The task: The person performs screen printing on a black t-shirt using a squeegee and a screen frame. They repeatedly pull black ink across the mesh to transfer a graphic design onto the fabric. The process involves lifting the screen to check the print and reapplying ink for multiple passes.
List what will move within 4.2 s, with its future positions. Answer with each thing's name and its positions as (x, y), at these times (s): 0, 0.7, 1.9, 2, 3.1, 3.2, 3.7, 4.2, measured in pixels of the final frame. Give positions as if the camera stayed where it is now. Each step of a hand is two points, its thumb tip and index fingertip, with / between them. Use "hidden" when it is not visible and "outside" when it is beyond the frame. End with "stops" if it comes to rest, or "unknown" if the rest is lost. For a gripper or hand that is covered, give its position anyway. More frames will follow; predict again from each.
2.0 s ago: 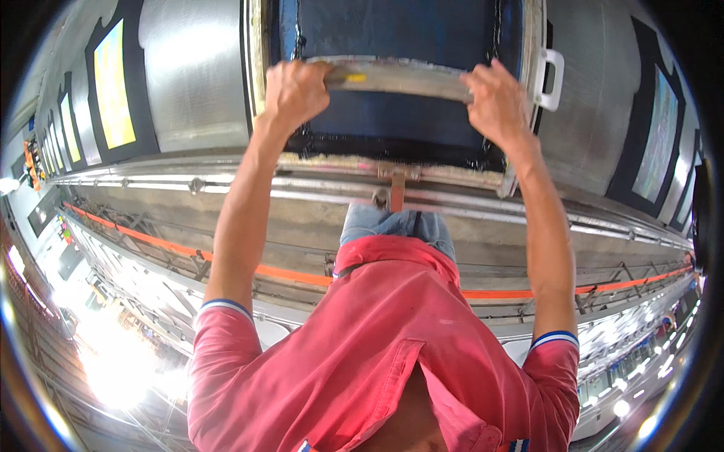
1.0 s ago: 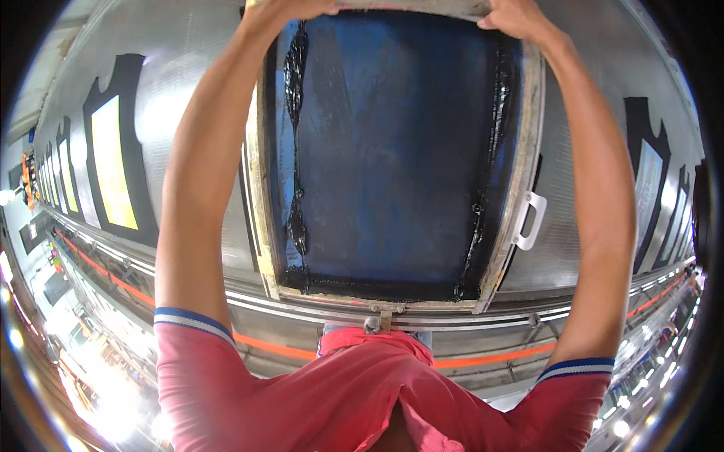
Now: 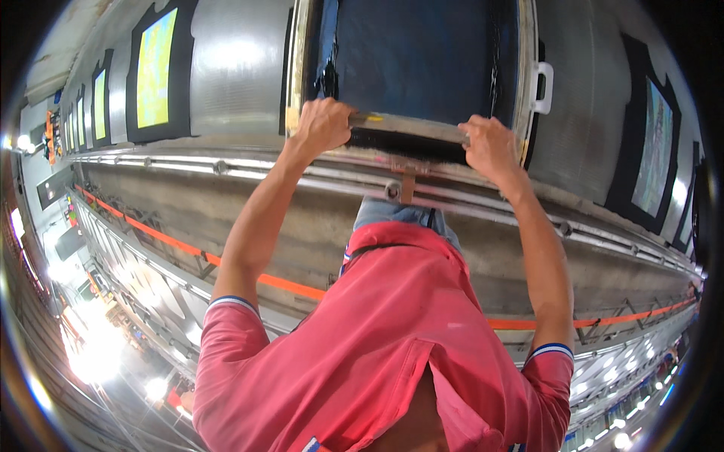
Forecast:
wooden squeegee: (405, 128) hidden (414, 127) (411, 115) (420, 82) (412, 130) (385, 155) (387, 155)
screen printing frame with white handle: (413, 51) (413, 51) (413, 51) (425, 19) (421, 40) (416, 49) (281, 85) (369, 60)
left hand: (344, 117)/(353, 111) outside (398, 130)/(401, 118) (392, 115)/(399, 105) (411, 84)/(417, 75) (408, 134)/(413, 116) (389, 163)/(391, 140) (385, 152)/(387, 144)
right hand: (472, 139)/(465, 128) outside (545, 82)/(559, 79) (541, 80)/(553, 76) (554, 64)/(557, 62) (553, 60)/(555, 60) (585, 33)/(584, 35) (557, 38)/(559, 34)

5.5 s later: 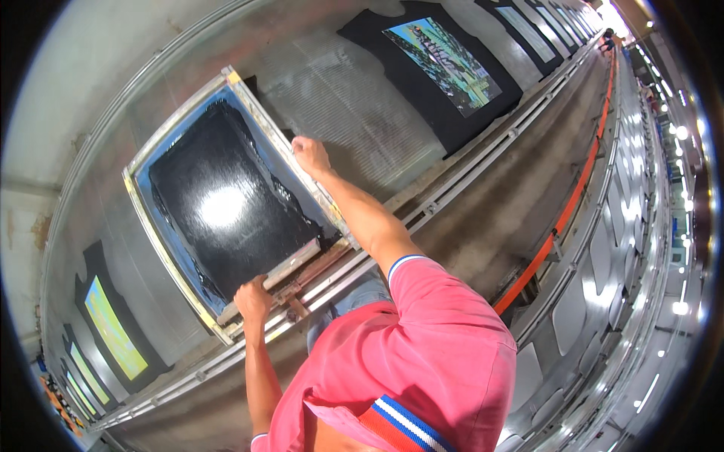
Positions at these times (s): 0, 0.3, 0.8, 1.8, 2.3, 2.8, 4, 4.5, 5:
wooden squeegee: (275, 277) (273, 279) (260, 295) (261, 302) (262, 285) (280, 278) (252, 247) (199, 158) (201, 160)
screen printing frame with white handle: (226, 203) (227, 202) (209, 215) (211, 217) (219, 206) (229, 203) (233, 198) (237, 214) (237, 214)
left hand: (259, 286)/(264, 276) (252, 299)/(256, 282) (238, 315)/(241, 302) (242, 317)/(244, 304) (251, 300)/(245, 290) (257, 292)/(261, 280) (236, 263)/(239, 249) (188, 173)/(182, 172) (177, 185)/(178, 184)
right hand: (295, 142)/(293, 142) (286, 155)/(285, 156) (280, 163)/(280, 165) (280, 169)/(279, 167) (283, 154)/(281, 157) (294, 146)/(296, 148) (300, 143)/(301, 146) (231, 138)/(232, 128) (234, 136)/(233, 130)

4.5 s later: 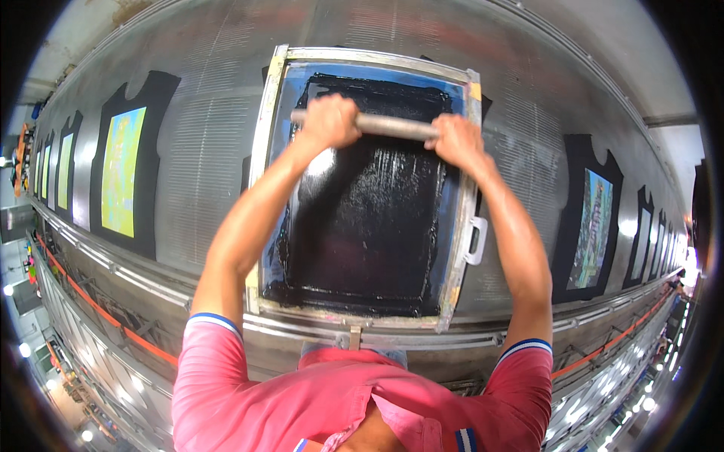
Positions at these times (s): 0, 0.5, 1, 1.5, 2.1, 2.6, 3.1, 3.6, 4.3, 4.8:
wooden squeegee: (379, 125) (376, 125) (356, 294) (369, 163) (374, 142) (350, 314) (374, 151) (416, 137) (354, 285) (360, 246)
left hand: (354, 127)/(347, 119) (328, 123)/(328, 121) (308, 291)/(314, 285) (321, 164)/(320, 152) (324, 139)/(328, 132) (303, 310)/(314, 297) (326, 151)/(324, 138) (324, 123)/(322, 121) (302, 277)/(313, 269) (333, 74)/(326, 69)
right hand: (427, 142)/(435, 133) (428, 140)/(430, 131) (410, 300)/(406, 293) (423, 176)/(423, 161) (429, 155)/(428, 144) (401, 318)/(397, 312) (432, 164)/(430, 153) (437, 140)/(432, 133) (414, 285)/(405, 276) (438, 90)/(441, 80)

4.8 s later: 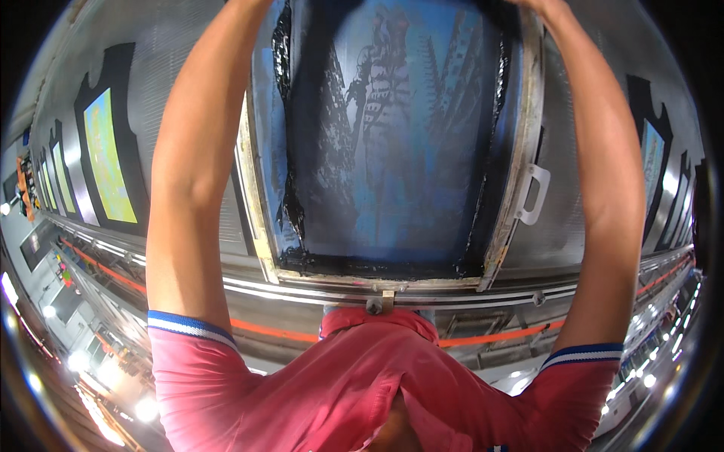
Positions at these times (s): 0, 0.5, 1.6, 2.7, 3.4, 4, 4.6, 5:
wooden squeegee: (388, 198) (392, 144) (385, 172) (383, 265) (388, 252) (313, 219) (191, 103) (208, 64)
screen printing frame with white handle: (390, 124) (390, 124) (391, 112) (390, 129) (405, 134) (351, 83) (346, 85) (341, 85)
left hand: outside (314, 150)/(323, 134) (354, 181)/(360, 153) (370, 269)/(378, 250) (376, 256)/(382, 243) (331, 241)/(309, 236) (204, 105)/(193, 108) (212, 69)/(204, 67)
right hand: outside (474, 150)/(461, 138) (526, 151)/(534, 138) (542, 136)/(541, 131) (581, 126)/(576, 121) (502, 95)/(498, 89) (500, 107)/(497, 101) (481, 110)/(477, 104)

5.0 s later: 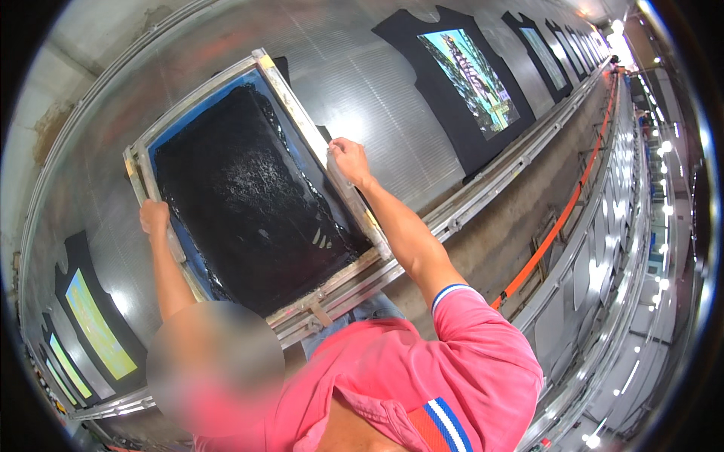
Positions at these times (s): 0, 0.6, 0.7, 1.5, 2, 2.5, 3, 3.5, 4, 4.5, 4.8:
wooden squeegee: (156, 203) (277, 274) (265, 260) (207, 128) (283, 275) (283, 264) (203, 111) (241, 197) (302, 303) (205, 123) (236, 117)
screen printing frame with white handle: (249, 192) (243, 195) (262, 213) stops
left hand: (159, 205)/(155, 207) (261, 290)/(264, 272) (249, 278)/(255, 261) (171, 157)/(175, 149) (249, 302)/(250, 287) (247, 295)/(242, 284) (175, 146)/(172, 136) (202, 226)/(207, 213) (267, 329)/(268, 314) (175, 156)/(172, 146) (173, 158)/(174, 158)
right hand: (333, 146)/(332, 145) (323, 143)/(322, 142) (298, 162)/(299, 157) (247, 104)/(246, 98) (328, 244)/(322, 242) (328, 250)/(323, 235) (246, 95)/(244, 84) (287, 169)/(282, 166) (347, 280)/(335, 273) (250, 98)/(246, 91) (257, 110)/(257, 101)

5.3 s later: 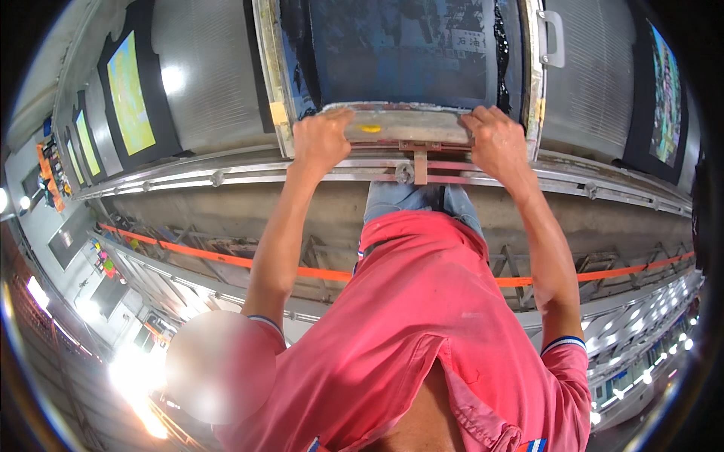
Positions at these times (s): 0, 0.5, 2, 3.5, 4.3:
wooden squeegee: (402, 125) outside (408, 88) (412, 136) (397, 97)
screen printing frame with white handle: (402, 40) (402, 40) (402, 40) outside outside
left hand: (334, 125)/(350, 108) outside (381, 94)/(383, 86) (399, 152)/(402, 123) (392, 109)/(396, 91)
right hand: (480, 128)/(469, 116) outside (542, 27)/(560, 19) outside outside

